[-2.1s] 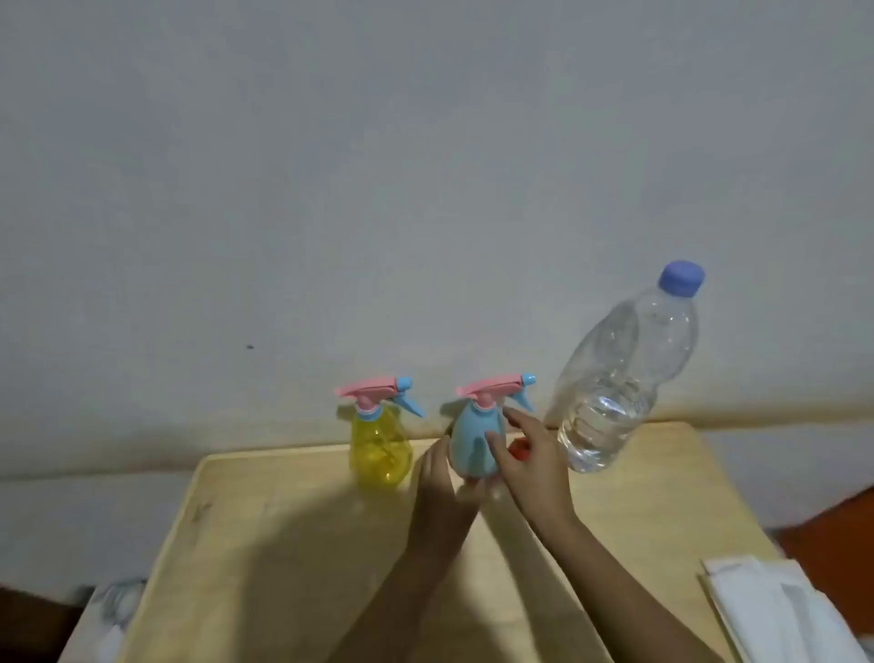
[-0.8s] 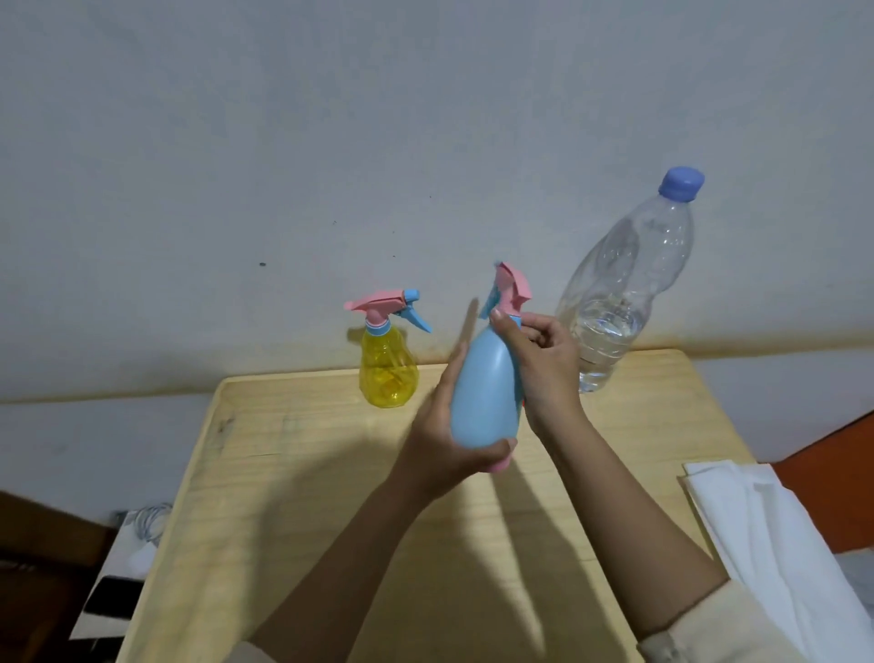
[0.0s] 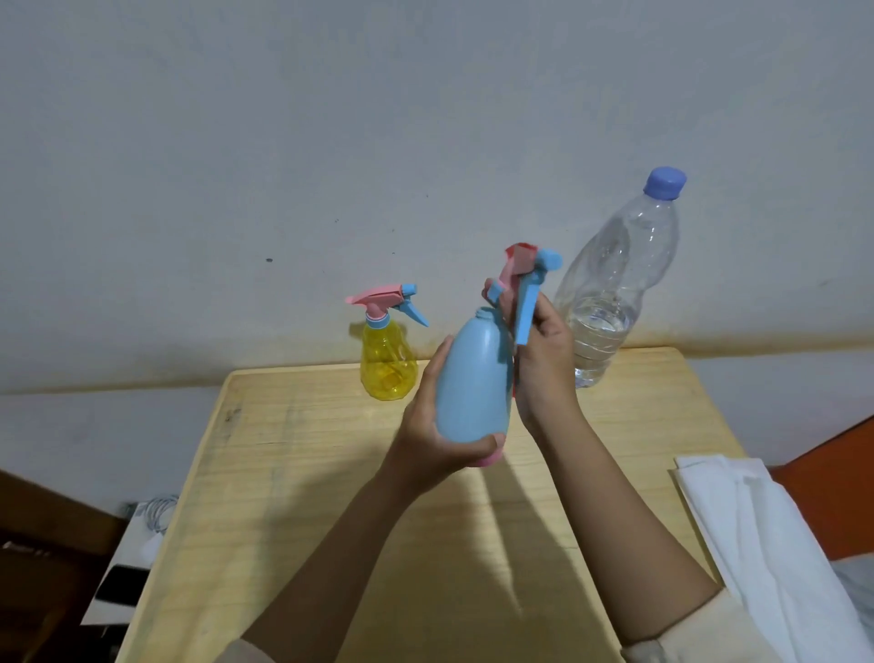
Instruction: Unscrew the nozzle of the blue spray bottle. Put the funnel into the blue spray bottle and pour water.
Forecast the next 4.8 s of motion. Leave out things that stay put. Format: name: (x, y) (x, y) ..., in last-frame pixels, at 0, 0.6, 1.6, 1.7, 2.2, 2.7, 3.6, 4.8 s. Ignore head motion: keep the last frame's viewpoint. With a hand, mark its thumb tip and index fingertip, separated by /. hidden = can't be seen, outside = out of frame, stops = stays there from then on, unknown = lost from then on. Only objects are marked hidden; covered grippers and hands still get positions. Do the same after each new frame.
blue spray bottle: (475, 384) (411, 408) (405, 454) (406, 453) (406, 453) (406, 455) (401, 459) (406, 449)
pink and blue spray nozzle: (523, 273) (517, 312) (468, 449) stops
red funnel: (523, 379) (523, 379) (523, 379) (523, 379) (504, 371) (485, 372) (407, 413) (394, 403)
left hand: (503, 441)/(459, 340) (441, 450)/(388, 375) (437, 489)/(392, 423) (435, 487)/(392, 422) (434, 489)/(392, 422) (435, 482)/(394, 421) (431, 470)/(391, 422) (630, 299)/(576, 268)
right hand: (498, 293)/(492, 283) (516, 336)/(528, 317) (502, 406)/(544, 374) (497, 395)/(547, 366) (480, 392)/(520, 354) (468, 395)/(493, 358) (385, 449)/(394, 347) (594, 348)/(647, 309)

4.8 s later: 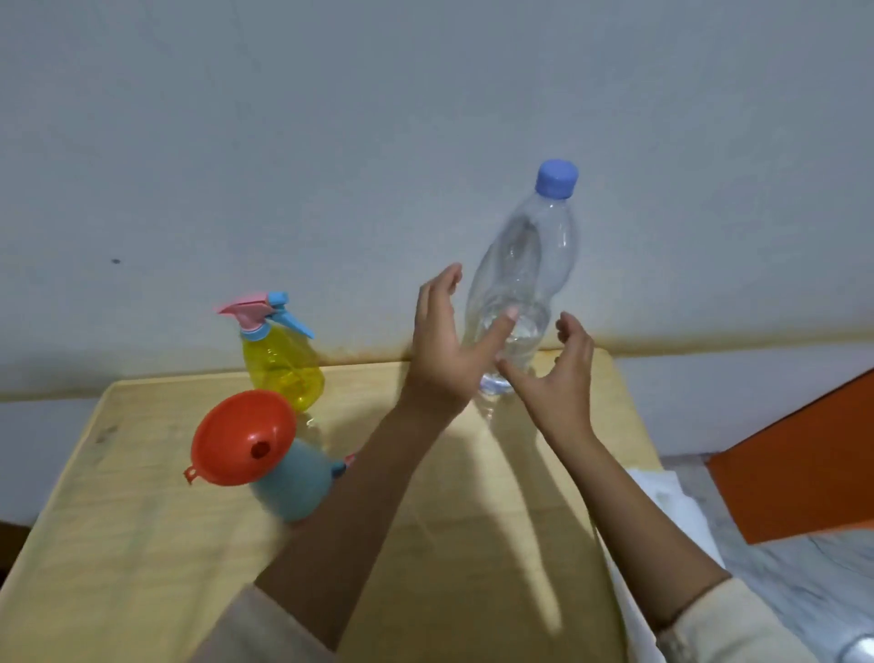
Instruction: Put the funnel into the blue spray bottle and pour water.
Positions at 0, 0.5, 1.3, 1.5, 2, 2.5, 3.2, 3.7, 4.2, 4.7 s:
large clear water bottle: (522, 284) (534, 294) (579, 575) (578, 600) (571, 608) (569, 614) (567, 613) (561, 602) (560, 596) (560, 538)
blue bottle cap: (556, 178) (570, 196) (670, 510) (677, 540) (719, 601) (707, 625) (694, 605) (645, 612) (391, 620) hidden
left hand: (510, 319)/(463, 276) (567, 282)/(514, 227) (636, 627)/(567, 480) (644, 655)/(572, 481) (719, 557)/(730, 450) (674, 558)/(712, 497) (694, 531)/(688, 487) (683, 464)/(591, 466) (416, 613)/(402, 576) (443, 575)/(430, 533)
right hand: (494, 362)/(556, 318) (491, 341)/(536, 310) (497, 609)/(585, 543) (504, 644)/(606, 519) (536, 594)/(627, 466) (531, 619)/(613, 480) (530, 610)/(616, 478) (512, 600)/(617, 478) (524, 606)/(626, 488) (502, 652)/(597, 503)

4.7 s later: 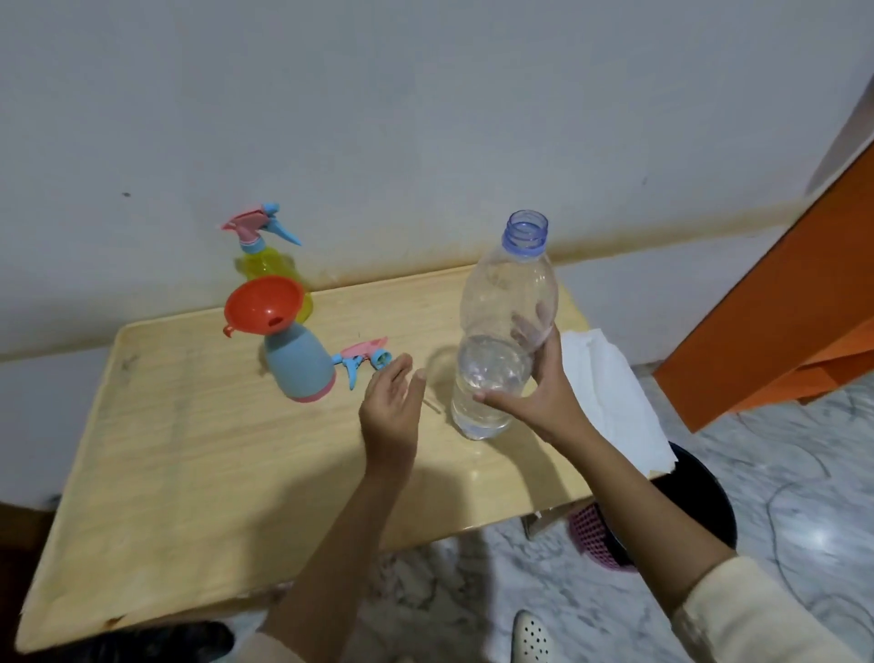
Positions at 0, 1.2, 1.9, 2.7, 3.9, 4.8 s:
large clear water bottle: (503, 331) (430, 332) (438, 322) (445, 317) (509, 296) (542, 293)
left hand: (426, 374)/(414, 353) (346, 310)/(292, 309) (347, 311)/(307, 314) (356, 307)/(321, 309) (529, 267)/(462, 199) (556, 291)/(522, 215)
right hand: (470, 398)/(527, 310) (448, 371)/(428, 280) (458, 360)/(431, 269) (467, 355)/(438, 267) (483, 364)/(522, 282) (518, 355)/(559, 302)

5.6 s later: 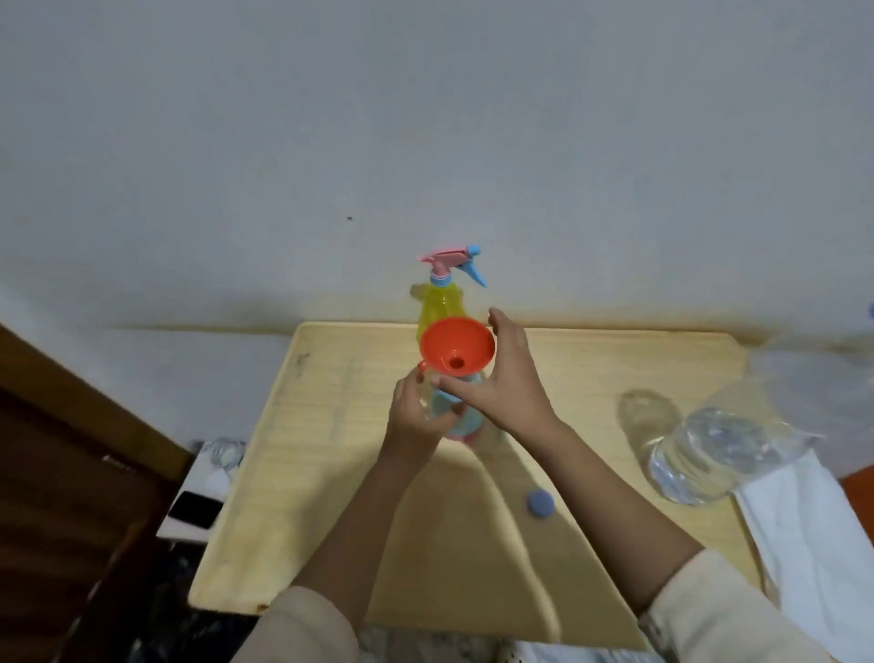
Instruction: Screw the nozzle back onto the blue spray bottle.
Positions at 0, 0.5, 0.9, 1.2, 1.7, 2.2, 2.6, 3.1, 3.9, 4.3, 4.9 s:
blue spray bottle: (459, 413) (458, 398) (460, 396) (459, 397) (460, 397) (461, 398) (461, 399) (464, 403) (479, 363) (471, 351) (462, 371)
pink and blue spray nozzle: (511, 407) (511, 407) (511, 407) (511, 407) (508, 404) (514, 318) (473, 267) (462, 341) (478, 270) (522, 253) (499, 253)
red funnel: (457, 347) (479, 319) (581, 411) (585, 419) (625, 425) stops
left hand: (461, 410)/(430, 375) (472, 394)/(446, 370) (478, 396)/(450, 365) (476, 395)/(448, 364) (474, 396)/(447, 362) (479, 396)/(449, 365) (477, 396)/(447, 366) (480, 396)/(451, 372) (506, 381)/(451, 324) (500, 381)/(447, 301) (495, 414)/(432, 309)
right hand: (434, 379)/(488, 308) (446, 346)/(492, 285) (552, 429)/(604, 386) (558, 432)/(598, 407) (527, 403)/(535, 394) (524, 326)/(527, 312) (468, 280)/(484, 266) (458, 353)/(457, 338) (482, 308)/(485, 297) (468, 273)/(468, 273) (469, 287)/(460, 282)

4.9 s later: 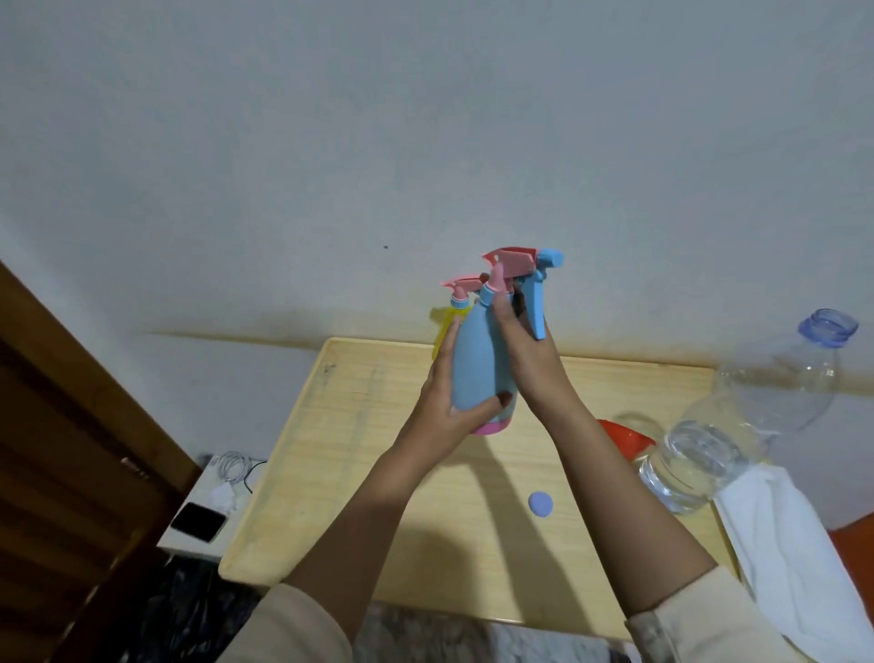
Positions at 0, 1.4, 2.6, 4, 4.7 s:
blue spray bottle: (482, 365) (478, 372) (465, 447) (407, 596) (498, 453)
pink and blue spray nozzle: (518, 269) (517, 272) (476, 341) (383, 472) (508, 359)
left hand: (509, 396)/(462, 312) (501, 424)/(467, 331) (495, 489)/(446, 398) (322, 544)/(304, 548) (491, 472)/(486, 414)
right hand: (494, 292)/(486, 291) (497, 298)/(485, 290) (452, 351)/(483, 326) (380, 488)/(386, 484) (492, 368)/(503, 353)

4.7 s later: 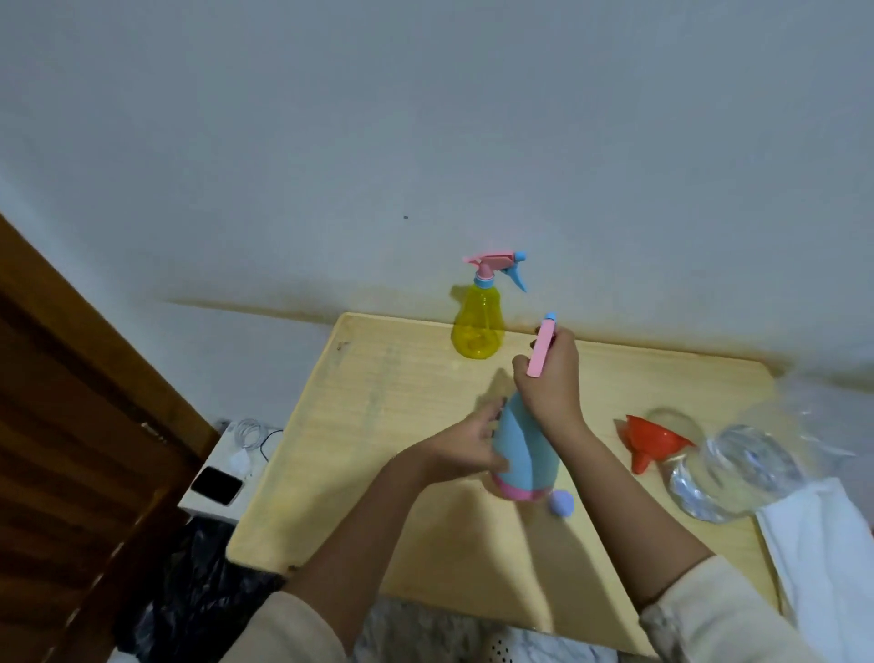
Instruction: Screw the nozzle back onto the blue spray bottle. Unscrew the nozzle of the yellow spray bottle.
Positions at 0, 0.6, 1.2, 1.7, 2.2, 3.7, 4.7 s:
blue spray bottle: (524, 448) (559, 347) (555, 327) stops
pink and blue spray nozzle: (542, 347) (585, 294) (583, 277) stops
yellow spray bottle: (478, 323) (478, 323) (478, 323) (478, 314) (474, 319) (526, 400) (478, 401)
pink and blue spray nozzle: (496, 264) (496, 264) (496, 264) (496, 264) (495, 253) (586, 283) (583, 434)
left hand: (516, 469)/(513, 404) (571, 356)/(571, 322) (579, 322)/(559, 299) (487, 316)/(464, 303) (490, 337)/(468, 295) (547, 435)/(514, 336) (502, 436)/(462, 362)
right hand: (523, 356)/(535, 339) (567, 307)/(592, 286) (566, 293)/(606, 270) (491, 304)/(498, 292) (472, 266)/(486, 265) (541, 309)/(544, 306) (583, 453)/(591, 455)

